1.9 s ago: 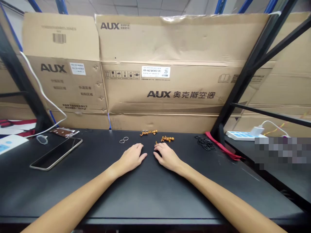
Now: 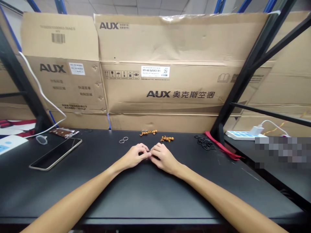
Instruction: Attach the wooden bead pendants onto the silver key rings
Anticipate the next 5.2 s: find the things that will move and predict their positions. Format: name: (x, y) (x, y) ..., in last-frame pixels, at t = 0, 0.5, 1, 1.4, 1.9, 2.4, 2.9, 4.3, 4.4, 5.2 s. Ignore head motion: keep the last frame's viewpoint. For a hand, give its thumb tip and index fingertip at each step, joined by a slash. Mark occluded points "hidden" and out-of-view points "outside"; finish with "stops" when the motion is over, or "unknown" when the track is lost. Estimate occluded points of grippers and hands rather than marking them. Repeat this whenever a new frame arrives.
left hand: (151, 154)/(147, 160) (151, 156)/(151, 158) (147, 149)/(146, 153) (146, 148)/(146, 153) (148, 152)/(147, 155) (149, 153)/(148, 156) (149, 155)/(148, 158) stops
right hand: (150, 156)/(150, 159) (152, 152)/(152, 155) (157, 155)/(154, 153) (155, 153)/(153, 153) (153, 156)/(151, 155) stops

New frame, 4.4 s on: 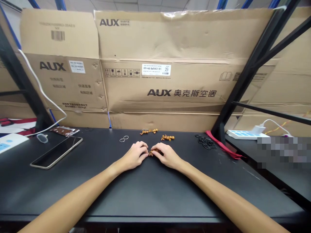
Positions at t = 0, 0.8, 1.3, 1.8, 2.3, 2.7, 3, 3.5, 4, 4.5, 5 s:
silver key ring: (149, 153) (148, 152) (149, 152) (149, 153) (150, 152) (148, 152) (143, 135) hidden hidden hidden hidden
silver key ring: (122, 140) (122, 140) (122, 140) (122, 140) (122, 140) (122, 140) (122, 140) (122, 140) (122, 140) (122, 140) (131, 144)
wooden bead pendant: (151, 154) (152, 154) (154, 151) (152, 153) (154, 150) (152, 153) (142, 132) stops
wooden bead pendant: (166, 137) (166, 137) (166, 137) (166, 137) (166, 137) (166, 137) (166, 137) (166, 137) (166, 137) (166, 137) (160, 143)
left hand: (148, 154)/(148, 156) (149, 155)/(147, 157) (149, 154)/(148, 156) (148, 155)/(148, 157) (149, 153)/(150, 156) (149, 156)/(147, 157) (146, 153)/(147, 147) (145, 152)/(146, 146) (146, 153)/(146, 146) (142, 149)/(139, 143) (143, 150)/(139, 146)
right hand: (153, 152)/(151, 152) (152, 153)/(150, 154) (154, 150)/(153, 150) (153, 153)/(151, 153) (155, 148)/(154, 148) (153, 151)/(156, 154) (152, 155)/(152, 146) (152, 155)/(151, 145) (153, 156)/(151, 145) (157, 148)/(157, 141) (163, 145)/(159, 142)

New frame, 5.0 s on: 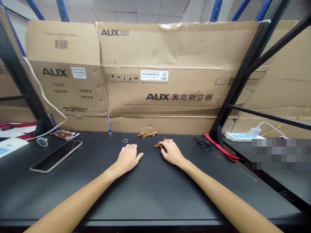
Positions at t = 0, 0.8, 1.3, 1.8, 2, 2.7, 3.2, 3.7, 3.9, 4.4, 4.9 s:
silver key ring: (130, 147) (146, 154) stops
wooden bead pendant: (159, 146) (154, 155) (153, 155) (152, 154) (152, 154) (153, 154) (154, 153) (154, 153) (151, 155) stops
left hand: (142, 153)/(138, 149) (145, 156)/(147, 158) (144, 155)/(144, 159) (145, 153)/(145, 157) (146, 153)/(145, 157) (148, 155)/(147, 160) (149, 158)/(148, 161) stops
right hand: (162, 148)/(158, 145) (159, 154)/(153, 154) (155, 157)/(151, 154) (153, 157)/(152, 155) (153, 157)/(152, 155) (154, 156)/(154, 155) (154, 156)/(154, 155) (154, 156)/(153, 155) (152, 158)/(151, 156) stops

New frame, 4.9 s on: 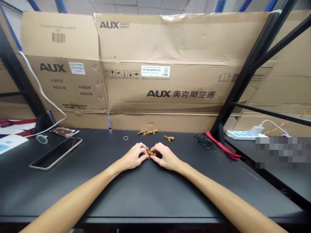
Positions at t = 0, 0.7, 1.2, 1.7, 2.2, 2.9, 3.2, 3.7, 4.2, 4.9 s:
silver key ring: (148, 153) (149, 154) (148, 152) (149, 136) stops
silver key ring: (125, 138) (125, 138) (125, 138) (125, 138) (125, 138) (134, 144) (138, 147) (147, 152) stops
wooden bead pendant: (152, 153) (154, 151) (150, 148) (154, 135) stops
wooden bead pendant: (170, 138) (170, 138) (170, 138) (170, 138) (170, 138) (164, 141) (161, 142) (154, 150) stops
left hand: (149, 155)/(147, 158) (148, 155)/(148, 158) (149, 157)/(148, 155) (146, 154)/(146, 146) (146, 153)/(146, 146) (136, 145)/(130, 137) (139, 148)/(137, 142) (146, 153)/(147, 154) stops
right hand: (152, 156)/(151, 155) (155, 153)/(154, 152) (152, 157)/(151, 154) (152, 156)/(151, 146) (152, 156)/(151, 146) (165, 144)/(165, 137) (164, 145)/(160, 141) (156, 152)/(154, 148) (155, 153)/(153, 152) (155, 153)/(153, 151)

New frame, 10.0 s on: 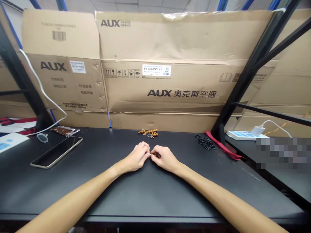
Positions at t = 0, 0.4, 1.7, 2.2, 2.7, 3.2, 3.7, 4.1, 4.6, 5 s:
silver key ring: hidden (149, 154) (149, 152) (149, 152) (149, 153) (149, 152) (150, 152) (147, 151) (153, 137) (153, 137)
wooden bead pendant: (154, 154) (154, 153) (153, 152) (153, 151) (150, 154) (150, 152) (152, 152) (150, 149) (158, 136) (158, 136)
left hand: (149, 153)/(149, 157) (147, 153)/(147, 156) (148, 155)/(148, 157) (149, 155)/(148, 157) (149, 155)/(148, 158) (150, 157)/(148, 158) (150, 156)/(150, 157) (148, 154)/(146, 155) (146, 153)/(146, 145) (146, 153)/(146, 146)
right hand: (153, 155)/(152, 157) (154, 153)/(155, 154) (153, 152)/(153, 155) (154, 151)/(154, 154) (151, 154)/(152, 156) (152, 153)/(152, 155) (154, 150)/(155, 153) (155, 150)/(156, 151) (153, 154)/(151, 145) (153, 154)/(152, 145)

